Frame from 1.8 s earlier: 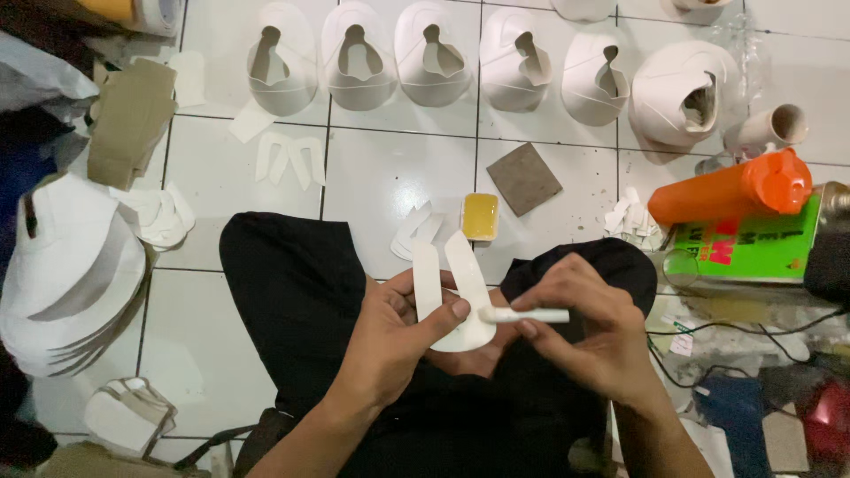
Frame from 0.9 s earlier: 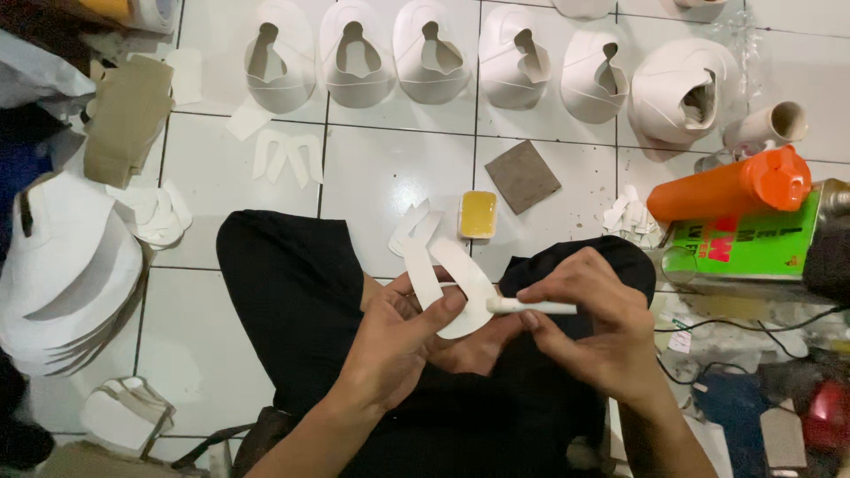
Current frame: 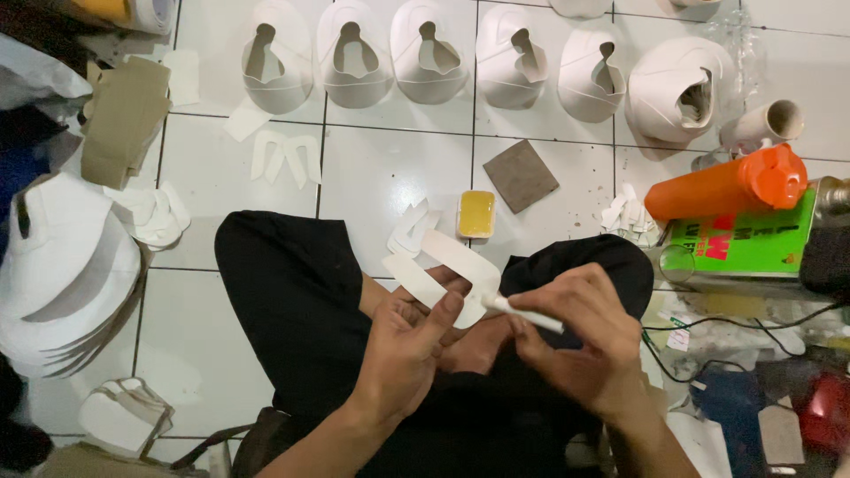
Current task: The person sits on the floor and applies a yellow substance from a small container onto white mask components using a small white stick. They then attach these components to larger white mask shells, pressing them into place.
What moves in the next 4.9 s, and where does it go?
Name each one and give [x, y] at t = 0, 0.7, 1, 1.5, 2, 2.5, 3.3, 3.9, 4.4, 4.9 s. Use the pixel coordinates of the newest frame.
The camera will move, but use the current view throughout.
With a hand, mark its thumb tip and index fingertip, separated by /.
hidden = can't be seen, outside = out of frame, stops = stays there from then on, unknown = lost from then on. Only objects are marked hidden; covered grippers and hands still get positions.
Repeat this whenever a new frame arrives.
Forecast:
white glue applicator stick: [523, 313] [527, 319] [542, 297] [545, 347] [674, 332] [568, 312] [513, 305] [485, 214] [500, 224] [530, 231]
white U-shaped cutout piece: [449, 283] [446, 280] [454, 286] [440, 269] [434, 242] [485, 283] [454, 288] [399, 279] [405, 283] [427, 292]
left hand: [457, 302]/[467, 268] [463, 316]/[462, 262] [470, 323]/[474, 274] [455, 306]/[447, 256] [409, 283]/[421, 232] [513, 360]/[502, 279] [459, 301]/[465, 280] [414, 280]/[406, 277] [418, 279]/[413, 280] [445, 291]/[434, 292]
right hand: [510, 319]/[516, 311] [517, 326]/[520, 315] [529, 304]/[535, 296] [535, 360]/[533, 342] [677, 350]/[664, 338] [587, 326]/[566, 311] [506, 320]/[499, 306] [485, 226]/[486, 216] [494, 235]/[501, 227] [527, 240]/[535, 232]

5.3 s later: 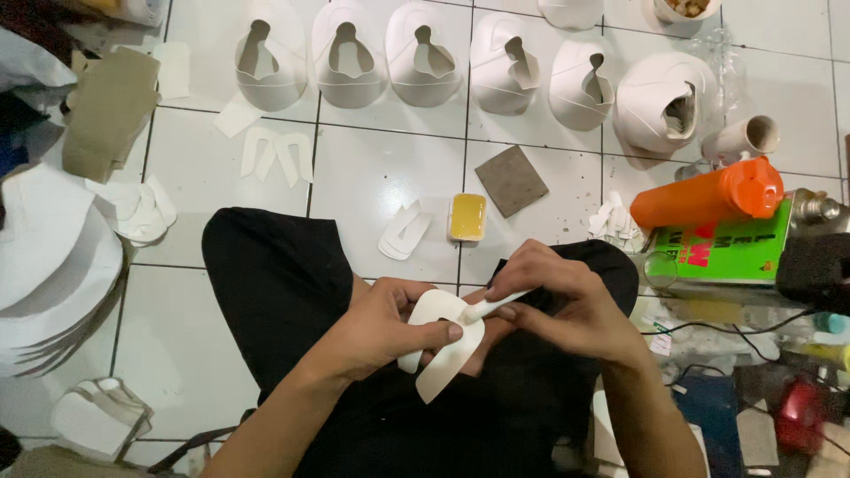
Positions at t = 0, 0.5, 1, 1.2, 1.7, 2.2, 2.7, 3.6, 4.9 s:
white glue applicator stick: [498, 303] [514, 320] [508, 322] [529, 327] [512, 325] [510, 334] [515, 327] [497, 352] [521, 365]
white U-shaped cutout piece: [442, 337] [446, 356] [452, 354] [455, 359] [461, 354] [455, 338] [448, 325] [439, 300] [435, 288]
left hand: [462, 342]/[456, 336] [468, 360]/[459, 357] [471, 349]/[485, 320] [471, 358]/[487, 330] [471, 346]/[476, 318] [461, 328]/[458, 307] [463, 339]/[452, 298] [450, 314]/[439, 280] [448, 304]/[439, 265]
right hand: [498, 315]/[488, 304] [515, 334]/[506, 324] [525, 345]/[516, 333] [549, 337]/[539, 342] [526, 336]/[525, 332] [530, 351]/[517, 344] [545, 345]/[526, 338] [535, 394]/[505, 365] [560, 385]/[534, 376]

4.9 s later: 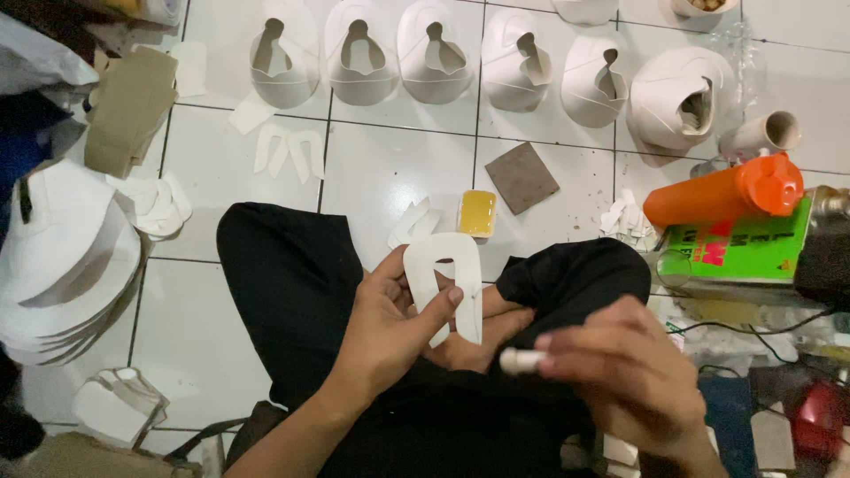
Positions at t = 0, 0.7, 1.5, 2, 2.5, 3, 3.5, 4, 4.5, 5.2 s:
white glue applicator stick: [530, 360] [513, 342] [539, 274] [487, 211] [502, 215] [495, 246] [484, 256] [542, 285] [541, 314] [544, 323]
white U-shaped cutout piece: [445, 283] [409, 237] [353, 150] stops
white U-shaped cutout piece: [416, 222] [416, 222] [416, 222] [416, 222] [420, 222] [390, 204] [376, 224] [452, 304] [474, 349] [479, 350]
left hand: [458, 299]/[449, 260] [423, 249]/[415, 228] [362, 160]/[323, 134] [427, 242]/[408, 225] [423, 250]/[414, 241] [385, 215]/[380, 214] [380, 228]/[380, 218] [469, 296]/[465, 289] [489, 339]/[495, 318] [491, 344]/[487, 347]
right hand: [569, 380]/[542, 371] [545, 343]/[523, 346] [541, 284]/[539, 274] [484, 221]/[490, 214] [497, 225]/[504, 221] [486, 250]/[500, 256] [476, 260]/[490, 270] [536, 300]/[546, 277] [539, 327]/[539, 312] [539, 335]/[537, 322]

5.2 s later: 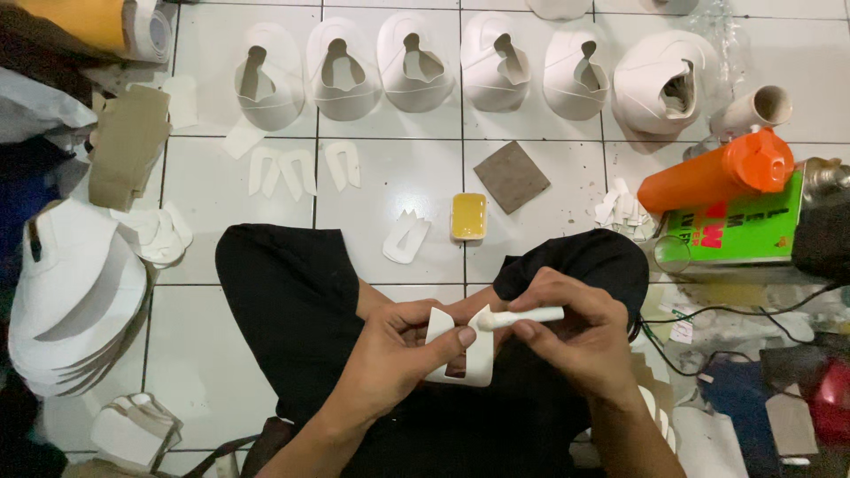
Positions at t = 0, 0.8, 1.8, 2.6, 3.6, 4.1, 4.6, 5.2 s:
white glue applicator stick: [521, 317] [525, 315] [487, 379] [525, 325] [512, 328] [508, 311] [518, 334] [516, 313]
white U-shaped cutout piece: [460, 349] [461, 349] [438, 300] [441, 331] [433, 317] [439, 320] [425, 303] [436, 294]
left hand: [472, 342]/[469, 346] [467, 329]/[477, 316] [448, 286]/[445, 276] [462, 340]/[464, 328] [454, 318]/[445, 317] [465, 341]/[473, 320] [451, 319]/[454, 301] [460, 306]/[465, 278]
right hand: [515, 330]/[514, 318] [518, 325]/[515, 311] [483, 398]/[482, 383] [525, 343]/[525, 320] [501, 349]/[497, 330] [501, 329]/[495, 311] [512, 353]/[504, 337] [509, 322]/[509, 308]

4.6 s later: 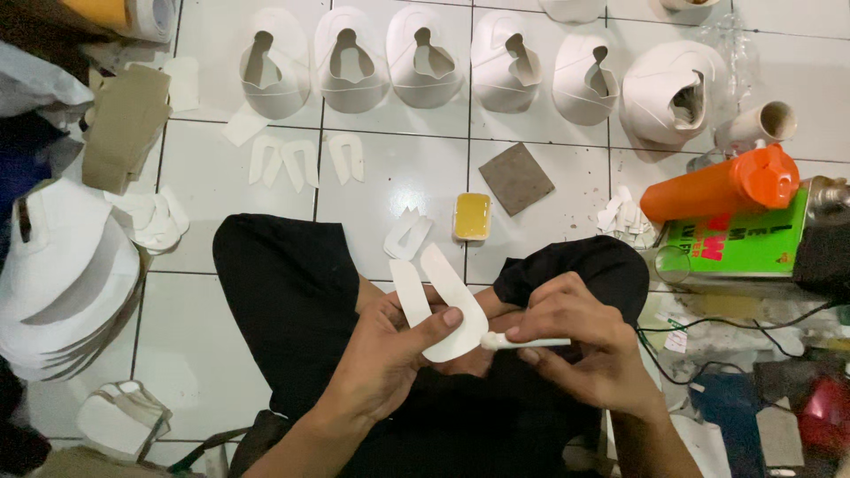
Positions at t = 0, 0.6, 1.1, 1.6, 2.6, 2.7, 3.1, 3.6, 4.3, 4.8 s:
white glue applicator stick: [526, 341] [524, 319] [523, 326] [529, 312] [578, 351] [567, 353] [509, 291] [486, 218] [489, 237] [523, 269]
white U-shaped cutout piece: [440, 309] [448, 300] [446, 289] [445, 293] [497, 310] [492, 320] [459, 305] [416, 295] [411, 287] [437, 321]
left hand: [458, 323]/[460, 304] [468, 310]/[473, 281] [462, 310]/[464, 268] [466, 315]/[464, 272] [420, 333]/[423, 260] [387, 292]/[413, 243] [449, 316]/[467, 297] [430, 299]/[425, 293] [425, 285]/[421, 281] [454, 330]/[450, 324]
right hand: [520, 360]/[512, 343] [517, 328]/[518, 314] [515, 334]/[515, 322] [517, 319]/[526, 306] [590, 377]/[566, 351] [577, 378]/[554, 361] [513, 307]/[497, 296] [480, 231]/[483, 221] [480, 245]/[488, 242] [524, 281]/[524, 266]

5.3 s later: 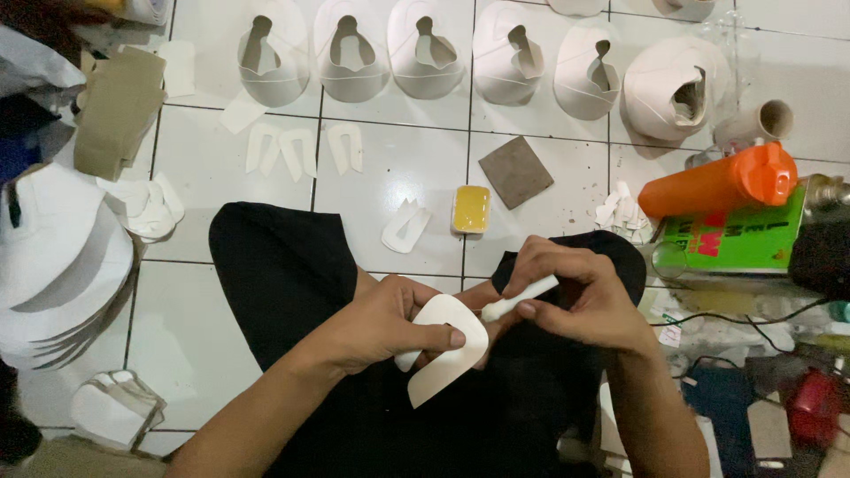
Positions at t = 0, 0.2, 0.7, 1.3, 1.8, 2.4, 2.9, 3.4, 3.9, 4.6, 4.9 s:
white glue applicator stick: [519, 297] [507, 298] [534, 301] [540, 295] [524, 321] [493, 377] [504, 313] [496, 303] [493, 299] [484, 347] [484, 337]
white U-shaped cutout piece: [445, 343] [452, 344] [457, 332] [459, 328] [448, 306] [447, 297] [439, 306] [440, 294] [440, 289] [429, 273] [436, 272]
left hand: [465, 351]/[462, 342] [477, 349]/[471, 340] [473, 325]/[480, 317] [474, 320]/[489, 302] [457, 293]/[460, 280] [464, 319]/[464, 303] [455, 326]/[454, 297] [455, 309]/[454, 282] [454, 303]/[451, 275] [445, 290]/[441, 260] [450, 285]/[447, 258]
right hand: [512, 315]/[509, 304] [501, 313]/[498, 302] [528, 318]/[525, 305] [535, 312]/[530, 297] [512, 335]/[510, 321] [489, 394]/[484, 383] [499, 328]/[495, 311] [501, 316]/[499, 304] [511, 322]/[502, 306] [502, 375]/[492, 354] [498, 353]/[493, 342]

